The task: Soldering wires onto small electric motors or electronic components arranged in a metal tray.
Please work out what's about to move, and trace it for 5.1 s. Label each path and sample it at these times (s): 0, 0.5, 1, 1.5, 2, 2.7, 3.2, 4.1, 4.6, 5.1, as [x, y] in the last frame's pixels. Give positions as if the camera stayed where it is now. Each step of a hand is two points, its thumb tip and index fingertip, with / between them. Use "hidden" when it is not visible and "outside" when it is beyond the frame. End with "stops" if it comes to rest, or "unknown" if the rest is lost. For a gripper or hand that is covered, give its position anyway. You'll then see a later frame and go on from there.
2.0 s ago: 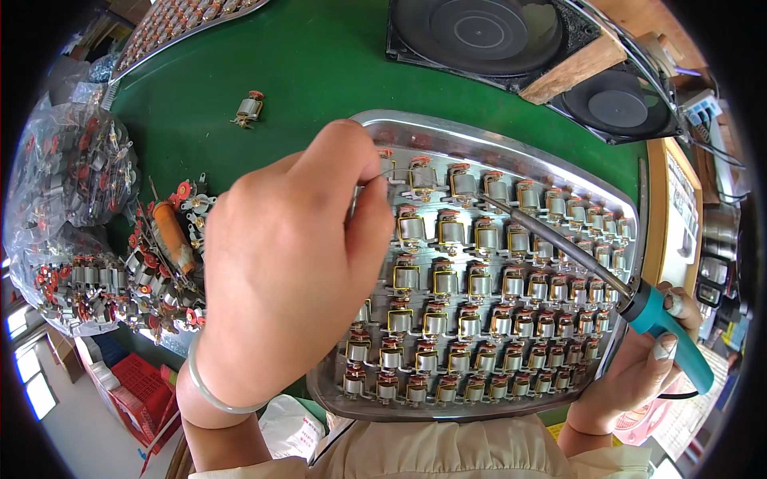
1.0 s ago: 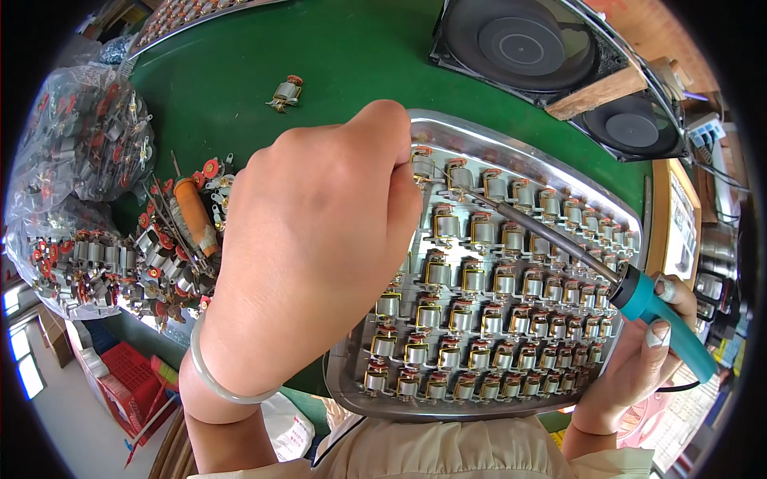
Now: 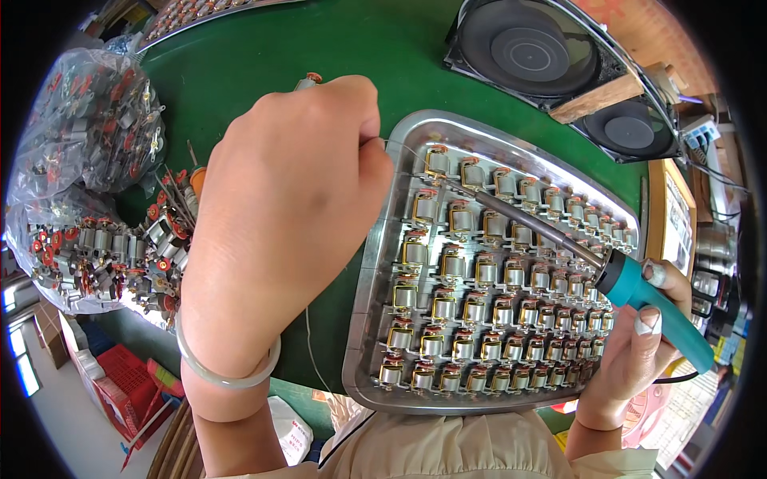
teal-handled soldering iron: [615, 274] [614, 267] [616, 268] [611, 264] [620, 266] [611, 268] [646, 278] [650, 401] [649, 405] [644, 412]
thin solder wire: [391, 141] [391, 144] [393, 145] [397, 148] [395, 144] [398, 152] [403, 92] [595, 416] [533, 416] [555, 399]
left hand: [362, 142]/[349, 142] [351, 145]/[346, 143] [353, 146]/[348, 144] [356, 150]/[351, 147] [358, 146]/[349, 144] [357, 154]/[352, 149] [375, 102]/[360, 112] outside/[547, 454] [516, 418]/[525, 425] [548, 404]/[552, 404]
right hand: [654, 316]/[654, 266] [654, 308]/[647, 259] [654, 311]/[649, 259] [651, 310]/[646, 258] [659, 308]/[653, 259] [650, 310]/[645, 259] [682, 326]/[679, 270] [652, 435]/[662, 410] [649, 434]/[660, 414] [648, 438]/[655, 417]

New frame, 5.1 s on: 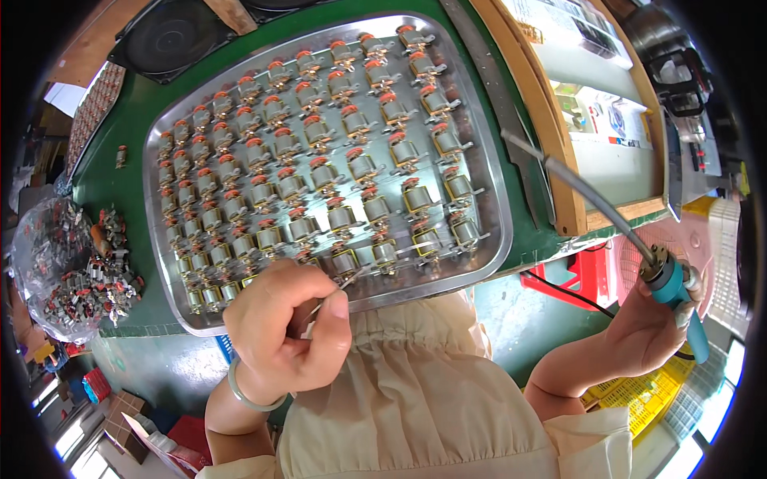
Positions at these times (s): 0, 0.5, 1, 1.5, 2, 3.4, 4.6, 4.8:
teal-handled soldering iron: [662, 271] [638, 280] [629, 266] [627, 265] [615, 272] [590, 270] [553, 267] [557, 267]
thin solder wire: [346, 284] [383, 260] [392, 251] [391, 253] [350, 264] [315, 279] [285, 289] [283, 289]
left hand: [344, 295]/[333, 291] [360, 279]/[360, 272] [368, 271]/[368, 267] [364, 274]/[365, 270] [328, 284]/[322, 278] [298, 298]/[288, 294] [272, 307]/[261, 304] [269, 310]/[259, 307]
right hand: [689, 317]/[689, 273] [669, 296]/[664, 271] [664, 281]/[655, 256] [663, 279]/[654, 254] [655, 288]/[647, 260] [635, 284]/[626, 251] [607, 283]/[595, 246] [612, 286]/[600, 246]

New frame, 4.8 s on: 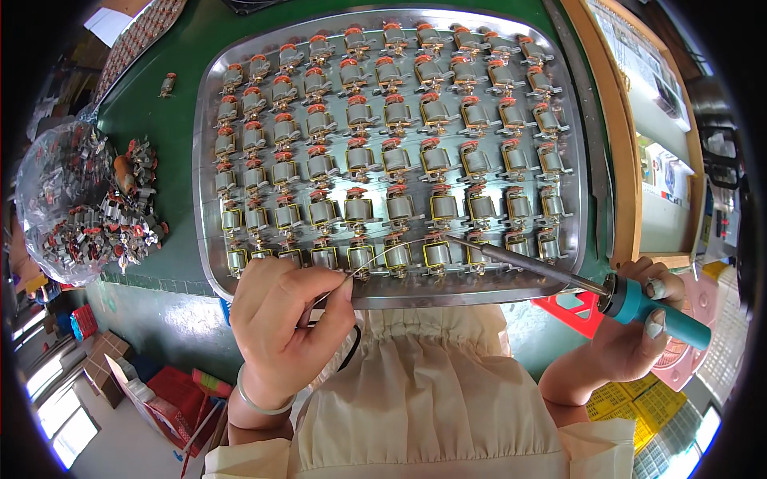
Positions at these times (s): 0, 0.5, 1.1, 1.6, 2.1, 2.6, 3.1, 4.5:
teal-handled soldering iron: [617, 297] [617, 298] [617, 296] [625, 298] [622, 304] [622, 298] [621, 297] [602, 298]
thin solder wire: [361, 268] [363, 271] [362, 272] [348, 269] [332, 274] [363, 268] [369, 268] [321, 274]
left hand: [336, 288]/[332, 284] [339, 289]/[335, 285] [339, 291]/[333, 286] [324, 289]/[318, 283] [311, 292]/[301, 289] [342, 285]/[335, 282] [347, 288]/[340, 282] [300, 293]/[290, 290]

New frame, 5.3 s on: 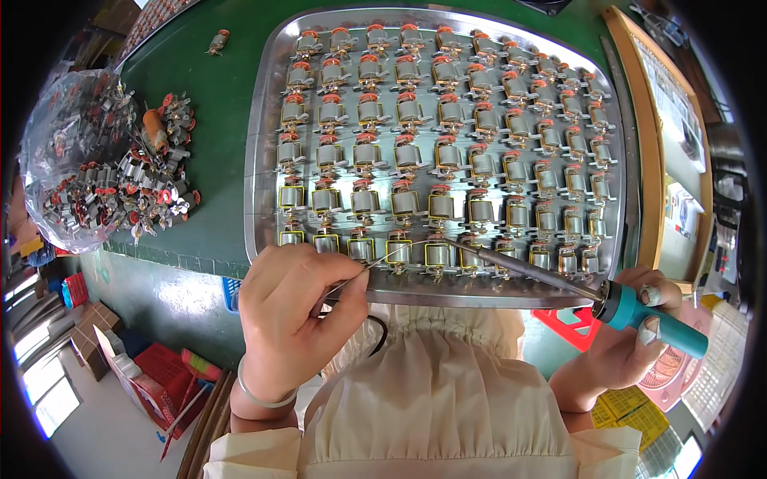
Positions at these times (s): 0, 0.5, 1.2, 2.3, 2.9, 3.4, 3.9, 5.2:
teal-handled soldering iron: [612, 303] [608, 309] [596, 299] [573, 296] [578, 309] [539, 288] [546, 300] [589, 312]
thin solder wire: [375, 262] [334, 262] [344, 260] [308, 259] [268, 260] [280, 258] [251, 258] [177, 289]
left hand: [354, 280]/[349, 275] [313, 281]/[307, 275] [323, 278]/[317, 273] [291, 277]/[281, 274] [255, 279]/[245, 278] [267, 275]/[257, 273] [239, 275]/[229, 275] [152, 313]/[161, 314]
right hand: [653, 324]/[647, 294] [650, 333]/[645, 295] [642, 320]/[635, 286] [620, 327]/[612, 284] [628, 343]/[622, 292] [587, 320]/[583, 269] [597, 341]/[592, 283] [636, 364]/[633, 297]

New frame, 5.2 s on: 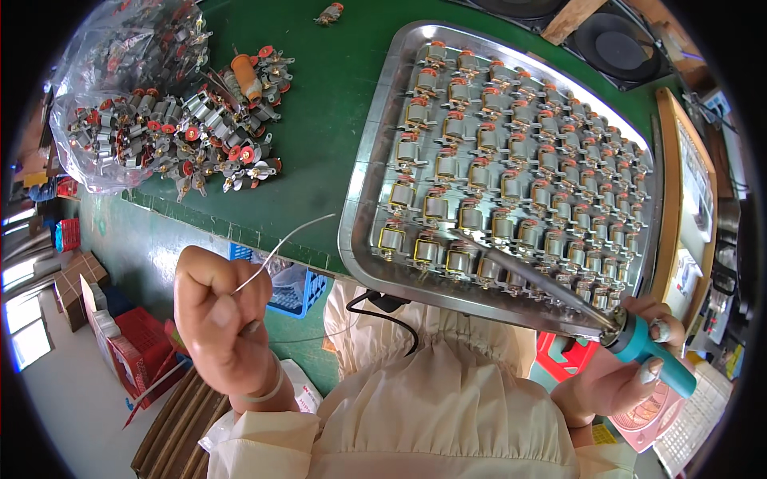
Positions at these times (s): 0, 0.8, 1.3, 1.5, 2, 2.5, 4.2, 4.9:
teal-handled soldering iron: [626, 335] [690, 335] [680, 332] [680, 332] [680, 332] [680, 328] [676, 327] [669, 317]
thin solder wire: [264, 266] [629, 259] [614, 253] [615, 255] [615, 262] [614, 259] [591, 255] [565, 250]
left hand: [227, 289]/[229, 291] [608, 260]/[616, 259] [602, 257]/[605, 256] [603, 260]/[609, 256] [603, 269]/[611, 267] [602, 267]/[611, 263] [577, 261]/[584, 258] [550, 259]/[556, 256]
right hand: [656, 370]/[654, 327] [697, 366]/[703, 344] [695, 349]/[695, 333] [694, 349]/[694, 333] [696, 344]/[695, 332] [695, 340]/[694, 328] [693, 341]/[693, 326] [689, 332]/[689, 314]

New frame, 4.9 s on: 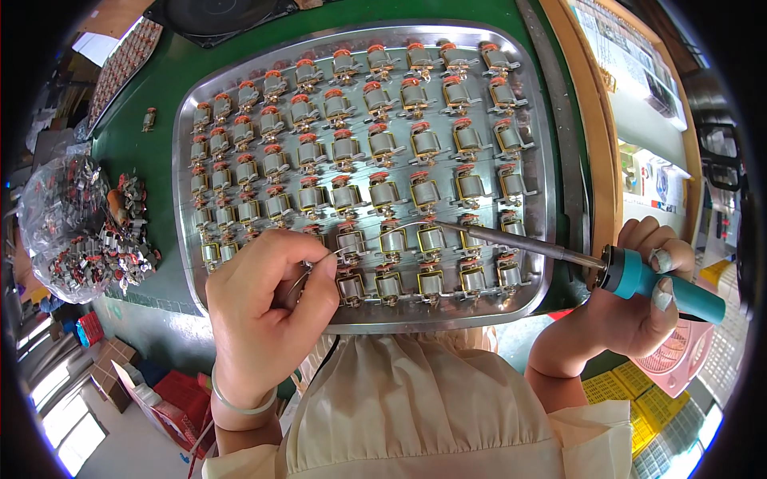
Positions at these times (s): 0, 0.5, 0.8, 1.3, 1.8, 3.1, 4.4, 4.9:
teal-handled soldering iron: [620, 272] [620, 272] [626, 275] [600, 269] [611, 275] [578, 268] [494, 285] [468, 268]
thin solder wire: [344, 248] [350, 249] [334, 249] [316, 256] [289, 259] [257, 259] [223, 268] [231, 264]
left hand: [325, 266]/[315, 265] [330, 266]/[320, 264] [315, 267]/[304, 266] [299, 273]/[289, 272] [272, 276]/[261, 276] [242, 278]/[231, 277] [213, 283]/[206, 284] [221, 279]/[212, 280]
right hand: [662, 290]/[659, 259] [663, 288]/[657, 259] [667, 294]/[661, 265] [648, 290]/[644, 251] [654, 298]/[647, 262] [633, 294]/[625, 254] [560, 321]/[556, 268] [526, 293]/[532, 238]

